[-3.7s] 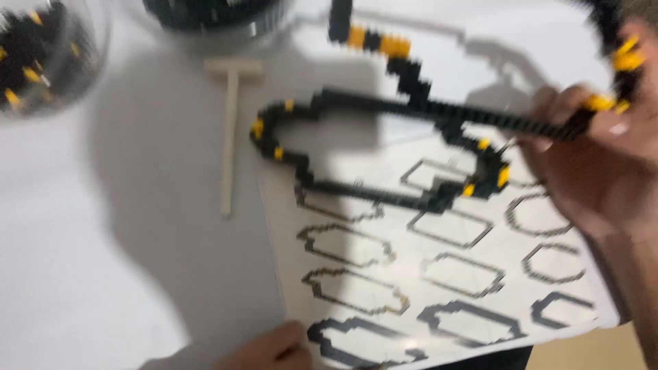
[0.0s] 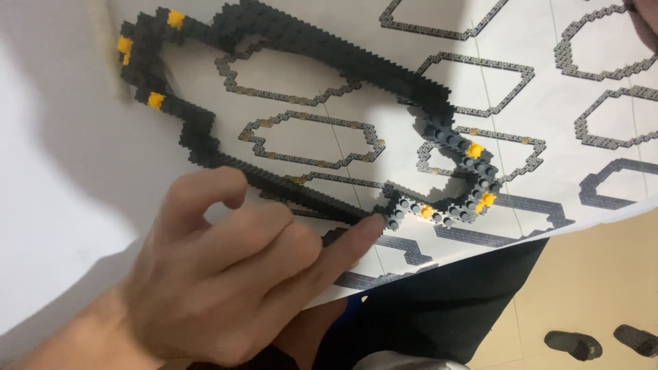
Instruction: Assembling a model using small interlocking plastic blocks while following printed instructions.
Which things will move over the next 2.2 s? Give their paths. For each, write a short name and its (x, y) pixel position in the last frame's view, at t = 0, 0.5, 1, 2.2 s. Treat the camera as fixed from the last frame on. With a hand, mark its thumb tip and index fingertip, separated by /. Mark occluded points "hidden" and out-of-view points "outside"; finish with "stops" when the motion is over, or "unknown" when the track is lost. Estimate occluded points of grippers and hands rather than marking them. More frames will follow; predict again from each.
thick black block ring with small yellow dots: (308, 118) (314, 115) (337, 108) (339, 99)
left hand: (347, 240)/(371, 220) (328, 230)/(384, 207) (328, 211)/(420, 199) (326, 194)/(299, 165)

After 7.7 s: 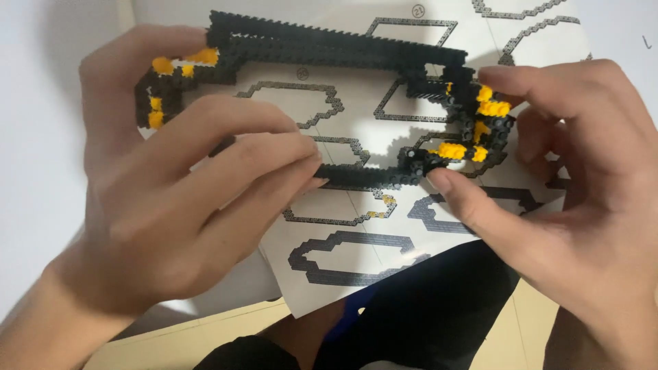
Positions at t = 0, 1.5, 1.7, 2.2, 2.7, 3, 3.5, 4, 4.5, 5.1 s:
thin black block ring with wide yellow patches: (324, 103) (309, 137) (306, 128) (308, 117) (312, 119) (316, 122) stops
left hand: (315, 143)/(288, 153) (303, 190)/(282, 193) (302, 177)/(280, 187) (299, 157)/(280, 180) (306, 162)/(283, 185) (309, 174)/(288, 181) (310, 186)/(291, 181) (314, 179)/(290, 180) (310, 182)/(294, 177) (306, 174)/(288, 175)
right hand: (492, 172)/(551, 81) (437, 211)/(457, 106) (431, 204)/(462, 96) (426, 177)/(450, 76) (416, 180)/(444, 90) (416, 181)/(440, 88) (417, 183)/(443, 82) (434, 202)/(437, 191) (431, 188)/(420, 181) (423, 185)/(424, 182)

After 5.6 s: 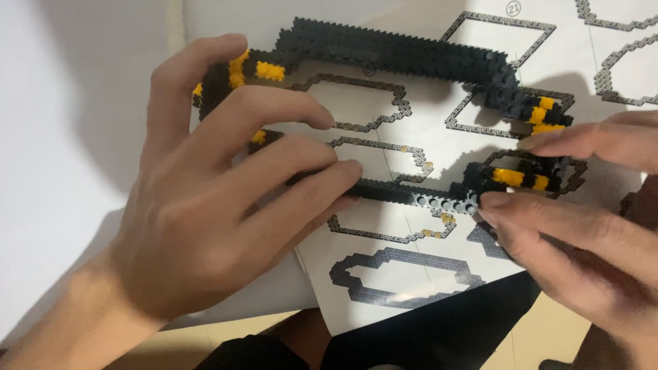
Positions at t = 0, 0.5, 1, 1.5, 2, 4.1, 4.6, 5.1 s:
left hand: (357, 167)/(340, 173) (374, 290)/(377, 277) (395, 318)/(413, 291) (391, 313)/(377, 300) (370, 355)/(401, 311) (370, 348)/(400, 302) stops

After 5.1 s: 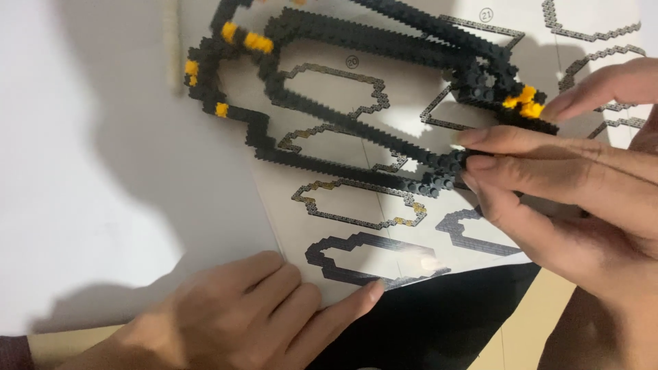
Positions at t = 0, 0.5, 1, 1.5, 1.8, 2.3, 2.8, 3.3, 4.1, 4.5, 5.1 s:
thin black block ring with wide yellow patches: hidden (393, 74) (395, 73) (389, 72) (386, 72) (386, 71) (401, 65) (405, 65) (409, 70) (398, 70) (367, 93)
left hand: (343, 322)/(375, 286) (408, 304)/(405, 242) (413, 202)/(440, 184) (374, 192)/(440, 187) (362, 200)/(430, 190) (321, 187)/(441, 194) (295, 223)/(439, 189) (315, 206)/(440, 178) (351, 138)/(371, 71) (348, 123)/(341, 99) (308, 144)/(320, 125)

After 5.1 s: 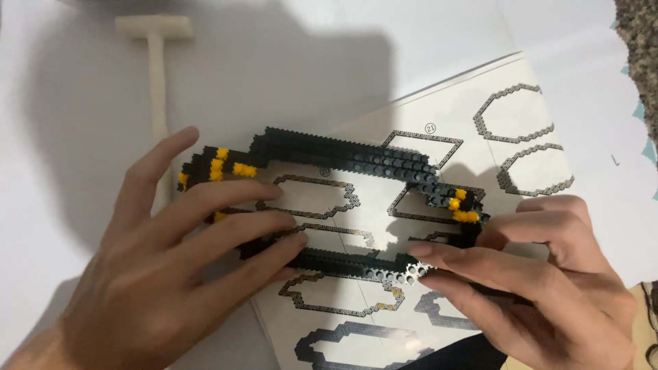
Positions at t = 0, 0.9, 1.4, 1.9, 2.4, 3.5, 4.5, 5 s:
thin black block ring with wide yellow patches: (337, 208) (356, 200) (320, 206) (313, 206) (313, 205) (315, 201) (306, 211) (349, 192)
thick black block ring with small yellow dots: (332, 208) (332, 208) (332, 208) (332, 208) (332, 208) (332, 208) (328, 205) (369, 194)
left hand: (289, 258)/(298, 244) (259, 280)/(192, 129) (253, 283)/(216, 134) (265, 291)/(273, 226) (263, 299)/(275, 227) (286, 244)/(237, 121) (181, 239)/(140, 135) (162, 210)/(134, 108)
right hand: (426, 283)/(445, 249) (431, 297)/(452, 278) (443, 294)/(397, 278) (372, 288)/(406, 274) (339, 313)/(416, 220) (368, 260)/(447, 158) (340, 288)/(437, 167) (415, 276)/(466, 182)

